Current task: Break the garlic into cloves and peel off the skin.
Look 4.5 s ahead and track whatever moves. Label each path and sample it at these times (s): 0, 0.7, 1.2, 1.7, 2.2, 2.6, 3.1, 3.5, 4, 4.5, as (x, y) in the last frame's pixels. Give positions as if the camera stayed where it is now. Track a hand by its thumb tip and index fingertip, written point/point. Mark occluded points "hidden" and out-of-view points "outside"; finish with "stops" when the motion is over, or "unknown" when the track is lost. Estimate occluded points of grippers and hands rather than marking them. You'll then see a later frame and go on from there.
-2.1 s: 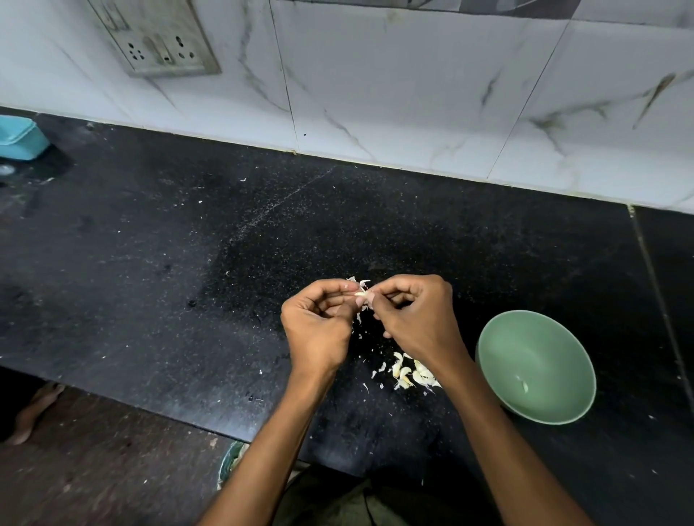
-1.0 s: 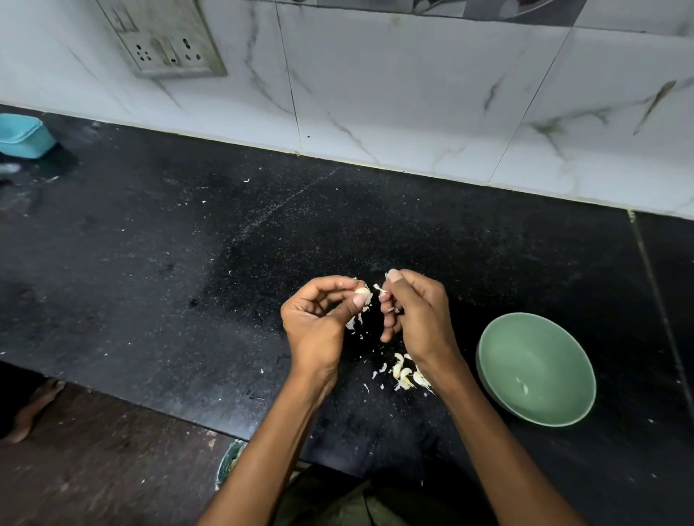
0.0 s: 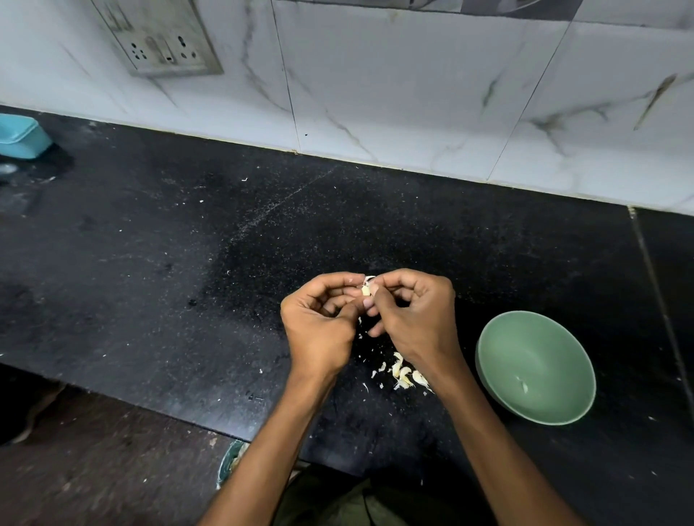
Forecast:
right hand: (376, 289)/(371, 289) (384, 267)/(382, 297) (370, 287)/(367, 285) (374, 282)/(374, 293) (370, 287)/(371, 291) (372, 287)/(376, 295) (371, 288)/(371, 299) (378, 279)/(377, 292) (385, 297)/(372, 279) (368, 296)/(365, 274)

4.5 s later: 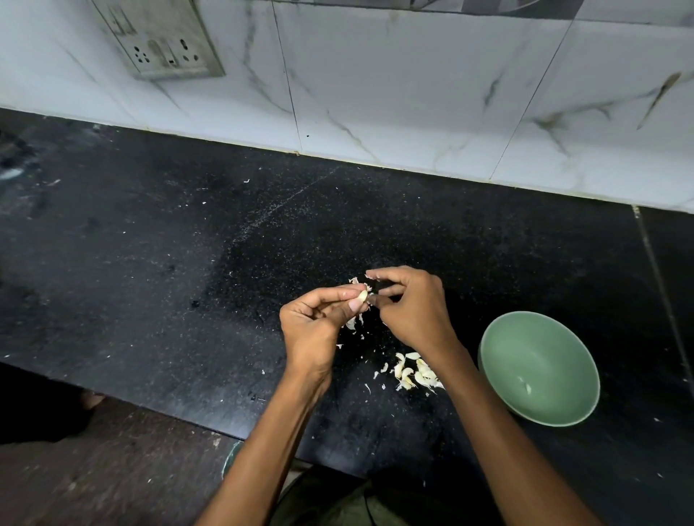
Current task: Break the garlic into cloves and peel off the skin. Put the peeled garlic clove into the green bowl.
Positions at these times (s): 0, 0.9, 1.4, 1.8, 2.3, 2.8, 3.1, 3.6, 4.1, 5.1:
small garlic clove: (362, 296) (365, 300) (425, 312) (518, 343) (528, 388) stops
garlic clove with pointed tip: hidden hidden hidden hidden hidden hidden hidden hidden (409, 343) (417, 310)
left hand: (360, 305)/(357, 294) (358, 302)/(359, 294) (385, 318)/(387, 311) (422, 341)/(430, 332) (398, 326)/(418, 317) (350, 297)/(373, 291) (341, 298)/(365, 292) (354, 333)/(370, 327) (367, 341)/(381, 337) (406, 353)/(410, 337)
right hand: (370, 297)/(366, 275) (370, 296)/(373, 281) (427, 315)/(436, 289) (522, 351)/(519, 322) (423, 311)/(414, 304) (362, 306)/(361, 270) (389, 296)/(406, 267) (409, 355)/(407, 339) (416, 346)/(405, 338) (422, 310)/(420, 303)

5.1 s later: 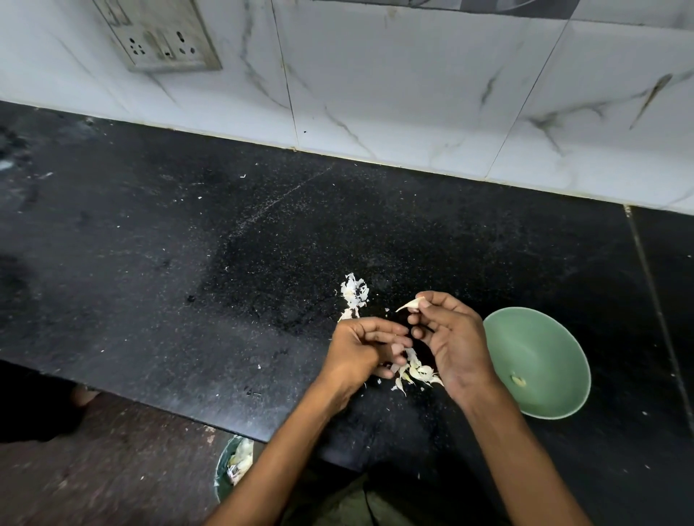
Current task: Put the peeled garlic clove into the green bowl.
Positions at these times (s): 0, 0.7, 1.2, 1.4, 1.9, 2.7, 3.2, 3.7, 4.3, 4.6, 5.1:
garlic clove with pointed tip: (413, 305) (395, 316) (383, 319) (379, 317) (376, 318) (372, 321) (373, 308) (373, 321) stops
left hand: (402, 347)/(406, 332) (386, 316)/(393, 318) (380, 306)/(388, 321) (376, 305)/(382, 322) (367, 305)/(367, 323) (367, 307)/(367, 318) (368, 299)/(370, 305) (371, 307)/(374, 323) (378, 309)/(383, 326) (377, 308)/(379, 331) (378, 307)/(383, 324)
right hand: (418, 305)/(416, 298) (396, 316)/(398, 310) (390, 320)/(387, 315) (389, 319)/(377, 314) (391, 323)/(381, 328) (385, 324)/(381, 334) (386, 310)/(376, 312) (387, 321)/(380, 319) (389, 324)/(379, 315) (386, 324)/(375, 316) (389, 311)/(379, 304)

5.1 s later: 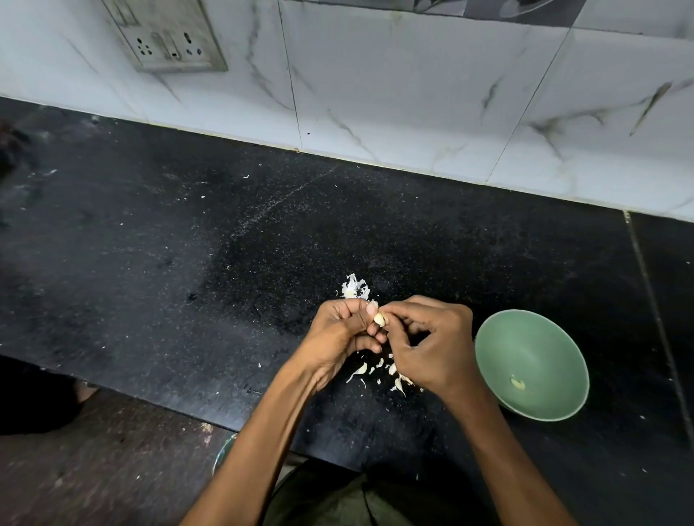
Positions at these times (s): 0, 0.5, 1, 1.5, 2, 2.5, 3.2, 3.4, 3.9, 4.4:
garlic clove with pointed tip: (378, 320) (384, 323) (376, 308) (375, 309) (379, 308) (375, 313) (382, 303) (384, 304) (376, 299) (376, 300)
left hand: (380, 306)/(384, 324) (382, 313)/(386, 319) (368, 297)/(375, 296) (367, 297)/(373, 296) (371, 297)/(378, 295) (372, 300)/(378, 303) (373, 294)/(380, 289) (376, 296)/(384, 289) (368, 298)/(369, 287) (368, 295)/(369, 290)
right hand: (390, 311)/(380, 304) (404, 291)/(396, 286) (390, 308)/(383, 311) (386, 310)/(380, 312) (391, 311)/(382, 310) (386, 318)/(378, 320) (389, 301)/(384, 301) (396, 298)/(388, 296) (402, 293)/(393, 297) (385, 305)/(381, 308)

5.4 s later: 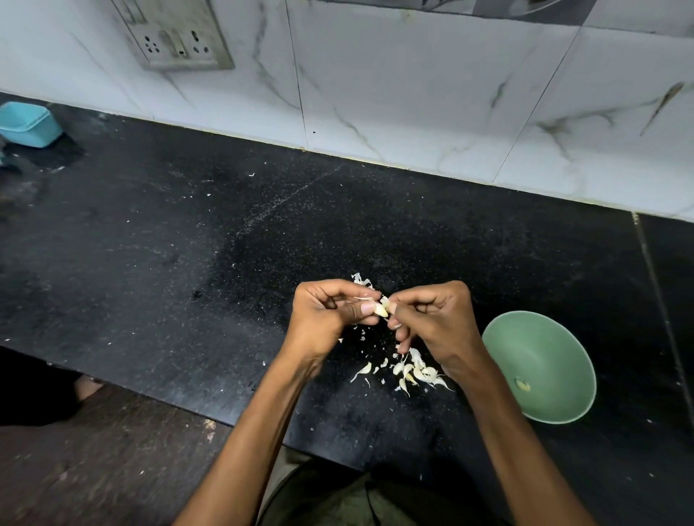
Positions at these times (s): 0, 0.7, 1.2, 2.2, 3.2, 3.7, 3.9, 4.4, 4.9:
garlic clove with pointed tip: (381, 309) (390, 297) (389, 294) (369, 290) (369, 290) (361, 286) (357, 283) (368, 287) (368, 295)
left hand: (373, 307)/(376, 295) (380, 301)/(372, 276) (391, 304)/(370, 278) (357, 285)/(361, 270) (371, 291)/(362, 278) (355, 282)/(344, 271) (349, 276)/(337, 266) (359, 277)/(348, 266) (365, 290)/(361, 282)
right hand: (390, 305)/(384, 306) (403, 292)/(398, 289) (404, 291)/(399, 286) (395, 279)/(391, 301) (371, 295)/(378, 293) (372, 301)/(375, 304) (376, 298)/(382, 297) (371, 295)/(374, 295) (378, 297)/(377, 303)

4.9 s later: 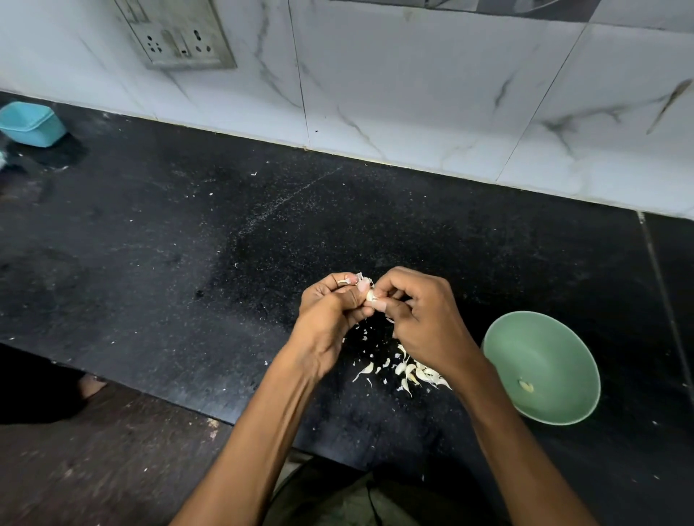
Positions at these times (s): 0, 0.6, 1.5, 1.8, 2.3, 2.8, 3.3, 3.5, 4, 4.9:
garlic clove with pointed tip: (370, 295) (371, 285) (379, 294) (377, 290) (379, 280) (374, 278) (375, 284) (374, 287) (379, 290) (376, 280)
left hand: (367, 290)/(363, 282) (364, 288)/(352, 271) (374, 298)/(356, 287) (373, 294)/(352, 288) (377, 286)/(376, 273) (373, 284)/(373, 271) (374, 286)/(355, 262) (373, 289)/(353, 260) (379, 292)/(378, 283) (377, 285)/(374, 279)
right hand: (381, 297)/(379, 303) (382, 287)/(381, 283) (386, 295)/(383, 294) (384, 290)/(382, 288) (390, 278)/(389, 275) (397, 269)/(390, 270) (376, 289)/(389, 269) (373, 290)/(384, 271) (377, 292)/(403, 277) (376, 280)/(380, 276)

